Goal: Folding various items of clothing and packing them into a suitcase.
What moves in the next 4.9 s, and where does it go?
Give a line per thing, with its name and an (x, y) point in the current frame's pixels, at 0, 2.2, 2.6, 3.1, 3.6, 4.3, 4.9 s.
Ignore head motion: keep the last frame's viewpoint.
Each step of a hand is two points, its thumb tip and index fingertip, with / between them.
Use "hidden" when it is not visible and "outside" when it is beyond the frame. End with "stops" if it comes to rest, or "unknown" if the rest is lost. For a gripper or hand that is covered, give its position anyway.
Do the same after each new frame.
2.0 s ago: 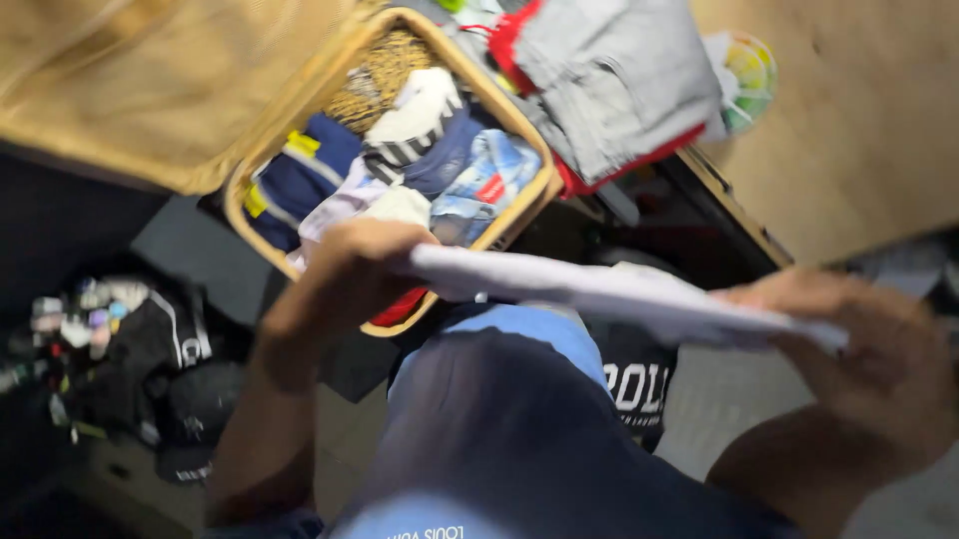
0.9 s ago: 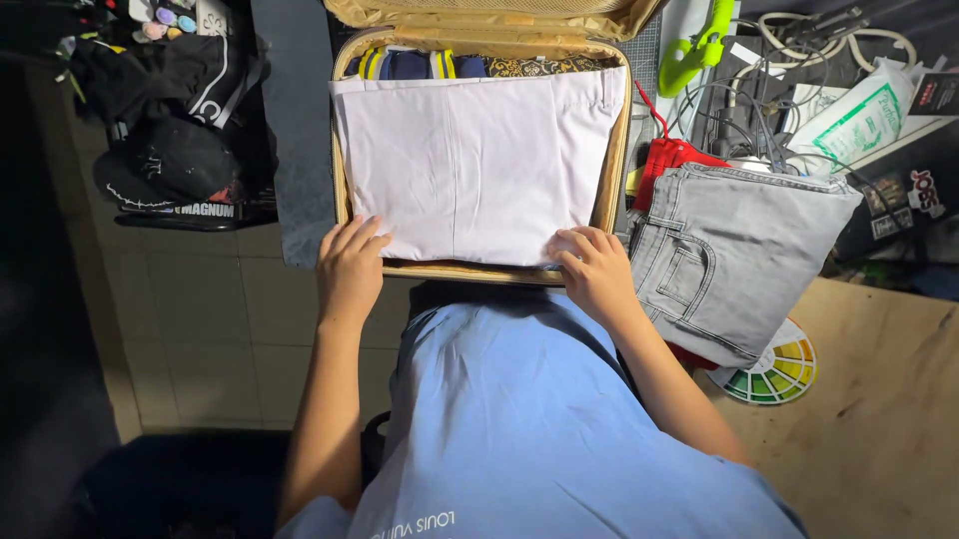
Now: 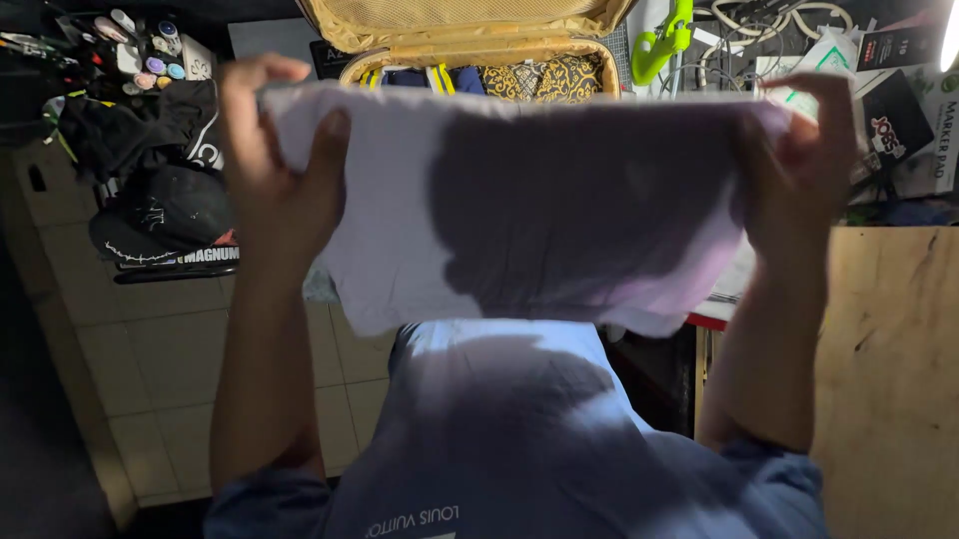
pale lilac garment: (524, 210) (544, 71) (488, 178) (489, 181) (490, 180) (489, 182) (487, 173)
right hand: (732, 122)/(760, 93) (701, 111)/(677, 76) (549, 290)/(520, 268) (543, 293)/(524, 272) (524, 271)/(532, 259) (517, 275)/(516, 257) (502, 256)/(518, 242)

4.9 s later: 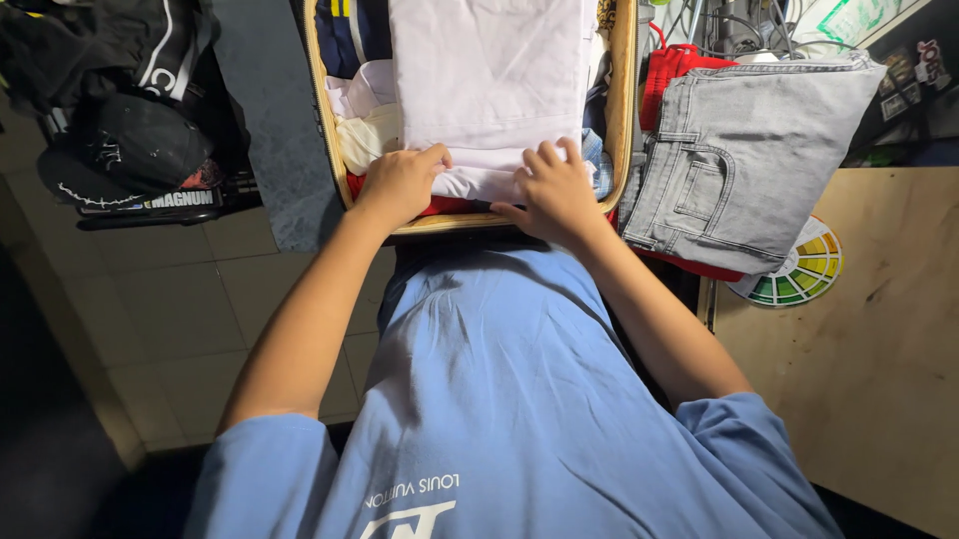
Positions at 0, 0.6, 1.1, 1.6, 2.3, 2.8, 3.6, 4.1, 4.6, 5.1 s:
pale lilac garment: (490, 102) (493, 87) (493, 71) (495, 63) (493, 43) (497, 34) (498, 24) (498, 8) (509, 11) (502, 79)
left hand: (441, 168)/(445, 166) (462, 170)/(445, 156) (477, 166)/(466, 141) (476, 142)/(465, 116) (486, 105)/(459, 85) (483, 102)/(466, 47) (472, 92)/(468, 32) (474, 49)/outside (478, 30)/outside (474, 112)/(472, 71)
right hand: (505, 197)/(524, 182) (509, 174)/(521, 158) (504, 145)/(522, 139) (512, 152)/(519, 119) (507, 103)/(528, 73) (501, 55)/(526, 55) (485, 80)/(514, 27) (492, 15)/(512, 7) (501, 52)/outside (501, 122)/(506, 70)

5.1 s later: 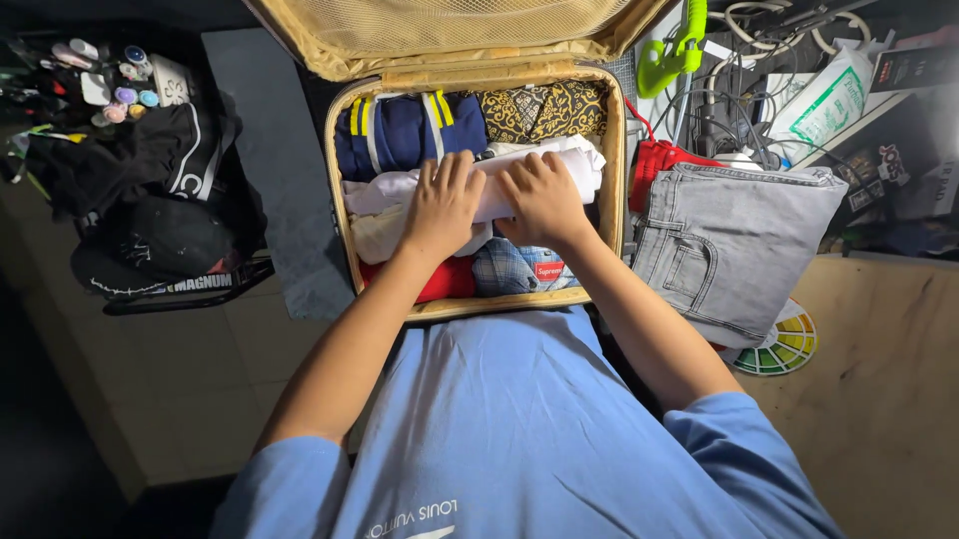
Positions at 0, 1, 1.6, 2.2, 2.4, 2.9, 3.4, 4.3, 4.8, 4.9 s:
pale lilac garment: (502, 184) (494, 167) (560, 182) (560, 233) (604, 216) (657, 260) (806, 236) outside (454, 11) (452, 38)
tan-lined suitcase lid: (457, 28) (457, 28) (457, 28) (457, 28) (457, 28) (457, 28) (457, 28) outside outside outside
left hand: (477, 211)/(474, 177) (464, 176)/(470, 154) (527, 234)/(498, 197) (542, 303)/(533, 257) (553, 302)/(526, 247) (555, 313)/(550, 261) (493, 60)/outside (450, 50)/(447, 47) (456, 74)/(450, 72) (469, 77)/(468, 74)
right hand: (501, 221)/(506, 179) (481, 205)/(483, 127) (554, 191)/(554, 169) (558, 222)/(547, 207) (578, 217)/(589, 187) (692, 228)/(663, 217) (853, 213)/(836, 179) outside (474, 69)/outside (494, 53)/outside

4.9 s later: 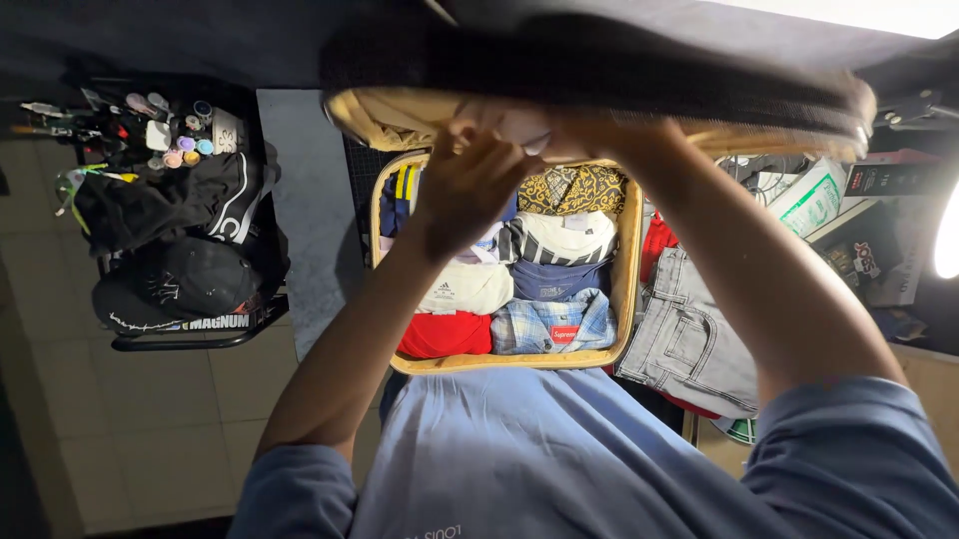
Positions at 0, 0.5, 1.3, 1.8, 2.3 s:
pale lilac garment: (509, 126) (535, 103) (558, 111) (564, 120) (585, 121)
tan-lined suitcase lid: (592, 93) (580, 75) (572, 71) (575, 69) (547, 79)
left hand: (530, 166)/(532, 164) (525, 132)/(514, 121) (528, 102)/(522, 101) (535, 102)/(525, 103) (536, 120)/(541, 98)
right hand: (544, 140)/(540, 79) (613, 109)/(601, 82) (591, 94)/(581, 86) (545, 64)/(553, 96) (639, 158)/(649, 135)

